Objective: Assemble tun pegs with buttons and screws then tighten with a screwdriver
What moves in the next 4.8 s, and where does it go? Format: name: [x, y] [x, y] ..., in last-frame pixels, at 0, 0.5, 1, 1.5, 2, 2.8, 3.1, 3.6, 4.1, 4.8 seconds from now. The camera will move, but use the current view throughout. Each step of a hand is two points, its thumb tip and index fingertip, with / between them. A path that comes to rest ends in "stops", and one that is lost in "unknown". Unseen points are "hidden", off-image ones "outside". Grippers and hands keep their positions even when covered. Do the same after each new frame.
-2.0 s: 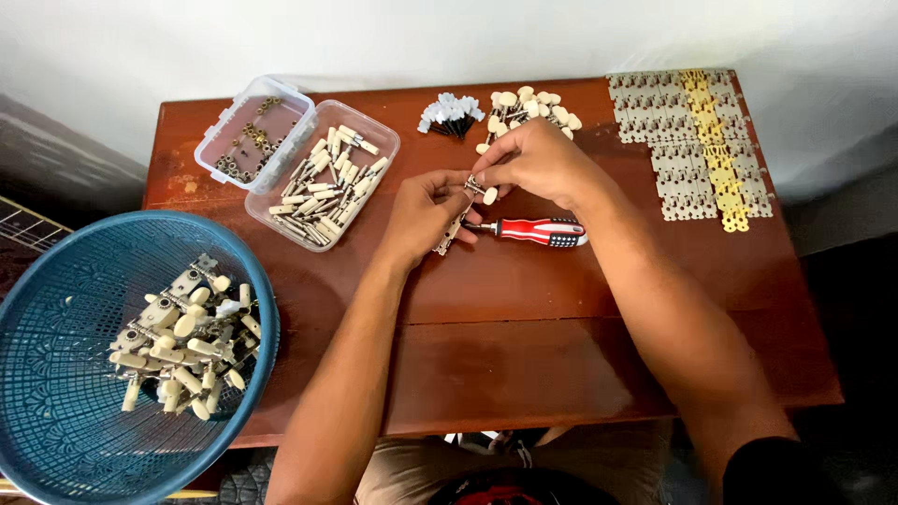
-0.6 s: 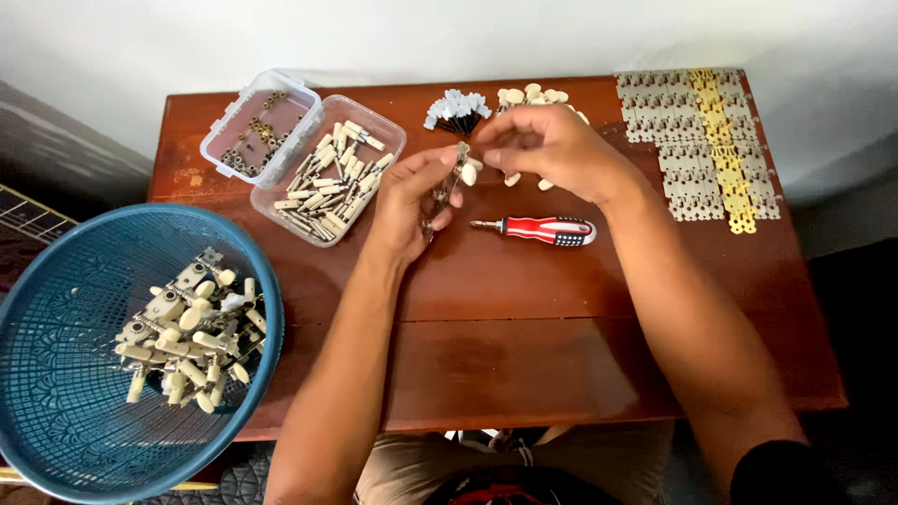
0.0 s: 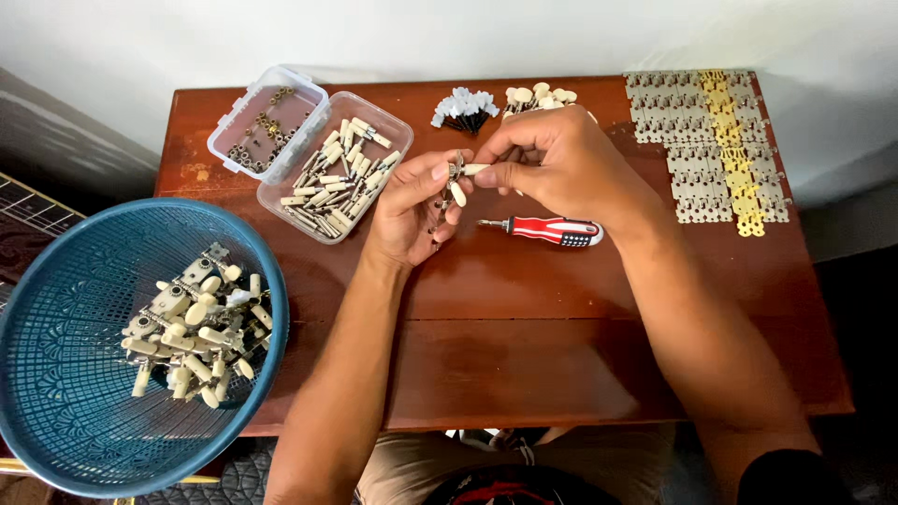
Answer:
metal tuner plate with cream peg: [449, 191] [452, 196] [457, 214] [460, 218] [457, 217] [458, 219] [444, 226] hidden hidden [458, 219]
left hand: [443, 171]/[460, 155] [463, 166]/[470, 160] [481, 178]/[480, 175] [481, 184]/[481, 181] [486, 191]/[484, 182] [474, 189]/[479, 192] [464, 189]/[471, 199] [440, 183]/[445, 194] [447, 179]/[450, 193] [481, 192]/[480, 186]
right hand: [475, 180]/[479, 174] [479, 180]/[476, 172] [483, 181]/[476, 181] [482, 183]/[479, 177] [483, 184]/[478, 178] [457, 153]/[461, 148] [284, 130]/[287, 143] [275, 126]/[275, 153] [264, 125]/[263, 149] [485, 185]/[487, 175]

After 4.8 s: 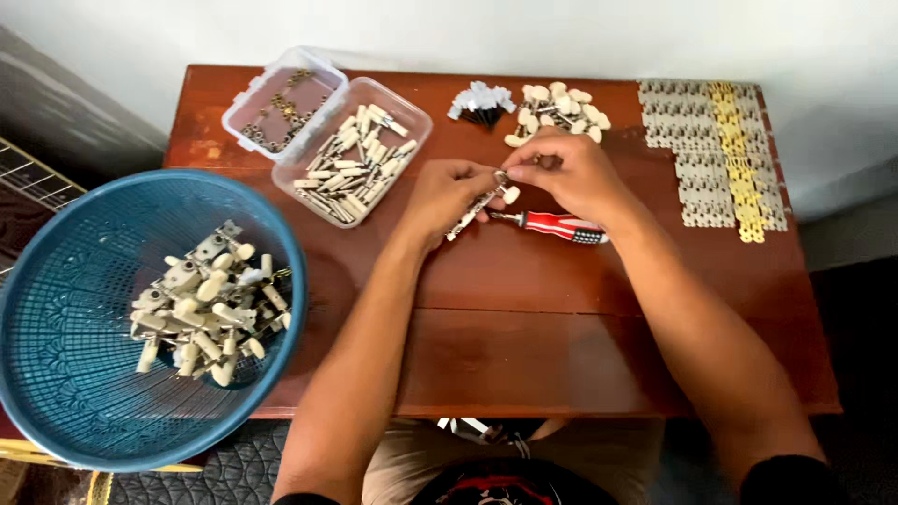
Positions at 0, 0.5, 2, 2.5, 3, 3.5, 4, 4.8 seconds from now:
stars-and-stripes screwdriver: [554, 224] [554, 224] [581, 138] [578, 141] [577, 143] [578, 143] [573, 144] [531, 130]
right hand: [506, 177]/[508, 167] [502, 176]/[502, 167] [587, 113]/[603, 106] [583, 117]/[598, 111] [583, 119]/[599, 114] [584, 118]/[601, 114] [572, 123]/[591, 114] [530, 143]/[520, 120]

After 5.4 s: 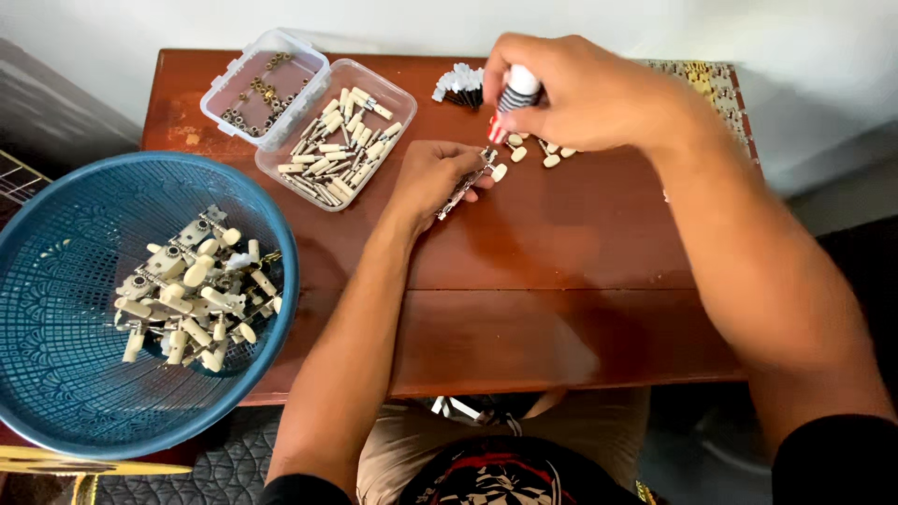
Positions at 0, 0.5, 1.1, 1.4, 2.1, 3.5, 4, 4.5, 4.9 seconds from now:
right hand: [508, 120]/[499, 106] [525, 119]/[501, 112] [499, 108]/[495, 80] [500, 106]/[491, 63] [489, 105]/[491, 56] [483, 85]/[502, 50] [470, 87]/[502, 48] [493, 105]/[495, 64] [497, 106]/[501, 57]

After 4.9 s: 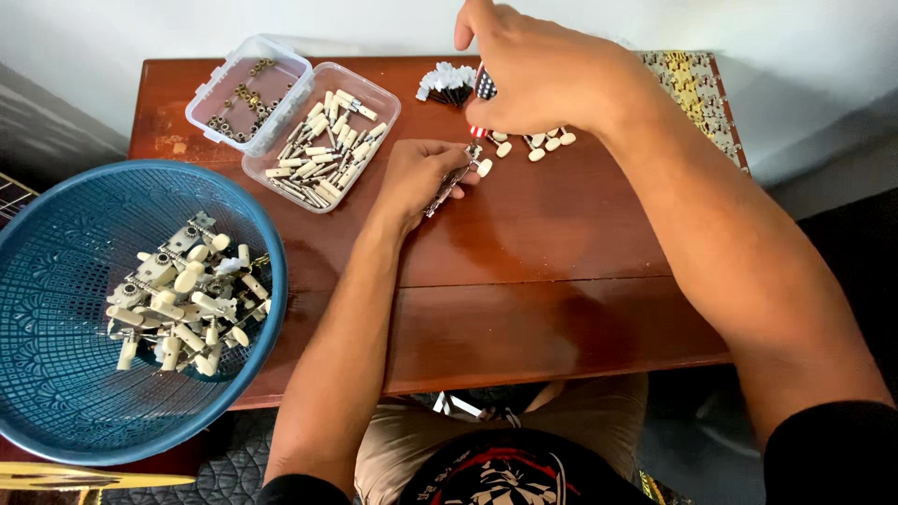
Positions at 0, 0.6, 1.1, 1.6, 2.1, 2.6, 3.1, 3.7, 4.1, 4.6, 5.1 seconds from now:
stars-and-stripes screwdriver: [481, 98] [477, 119] [478, 118] [479, 101] [473, 104] [477, 123] [478, 123] [481, 102] [475, 102] [479, 124] [478, 126]
right hand: [475, 101]/[477, 53] [469, 86]/[485, 63] [444, 93]/[471, 41] [480, 112]/[468, 64] [479, 101]/[464, 75] [468, 85]/[483, 52] [453, 87]/[499, 60] [485, 104]/[475, 71] [481, 98]/[471, 68] [462, 87]/[491, 63] [456, 95]/[482, 61]

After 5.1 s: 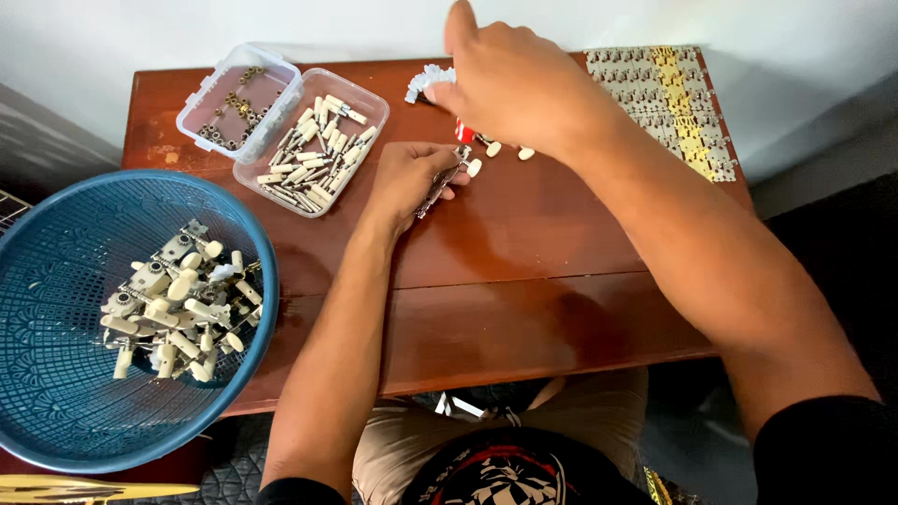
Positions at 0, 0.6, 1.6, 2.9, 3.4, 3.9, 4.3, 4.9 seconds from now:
metal tuner plate with cream peg: [442, 184] [441, 182] [443, 183] [445, 179] [445, 174] [436, 172] [445, 164] [450, 164]
stars-and-stripes screwdriver: [464, 125] [460, 123] [459, 112] [545, 129] [537, 172] [521, 186] [505, 187] [508, 191]
left hand: [458, 156]/[466, 164] [458, 156]/[468, 165] [456, 159]/[464, 168] [461, 152]/[464, 154] [458, 141]/[462, 147] [453, 133]/[452, 137] [456, 134]/[450, 130] [456, 136]/[450, 122]
right hand: [441, 95]/[466, 61] [458, 89]/[465, 66] [443, 91]/[461, 66] [545, 136]/[539, 125] [531, 194]/[524, 170] [517, 216]/[512, 187] [511, 217]/[506, 186] [512, 190]/[510, 175]

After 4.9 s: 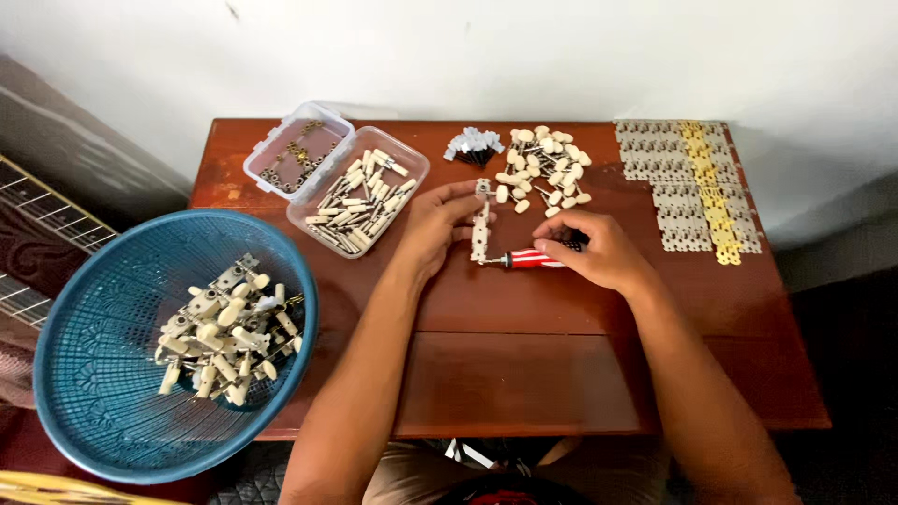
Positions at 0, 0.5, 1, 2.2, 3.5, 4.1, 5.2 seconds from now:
metal tuner plate with cream peg: [481, 222] [480, 216] [485, 205] [493, 211] [497, 211] [502, 207] [493, 206]
tuning peg with cream button: [539, 198] [530, 208] [518, 207] [520, 195] [512, 211] hidden [503, 212]
left hand: [489, 198]/[484, 183] [479, 209]/[482, 180] [486, 226]/[483, 173] [500, 224]/[486, 181] [491, 228]/[492, 181] [491, 231]/[497, 179] [499, 222]/[494, 178]
right hand: [538, 250]/[538, 236] [524, 216]/[529, 201] [521, 215]/[527, 203] [518, 195]/[514, 193] [501, 221]/[500, 206] [494, 209]/[502, 205] [504, 212]/[494, 206]

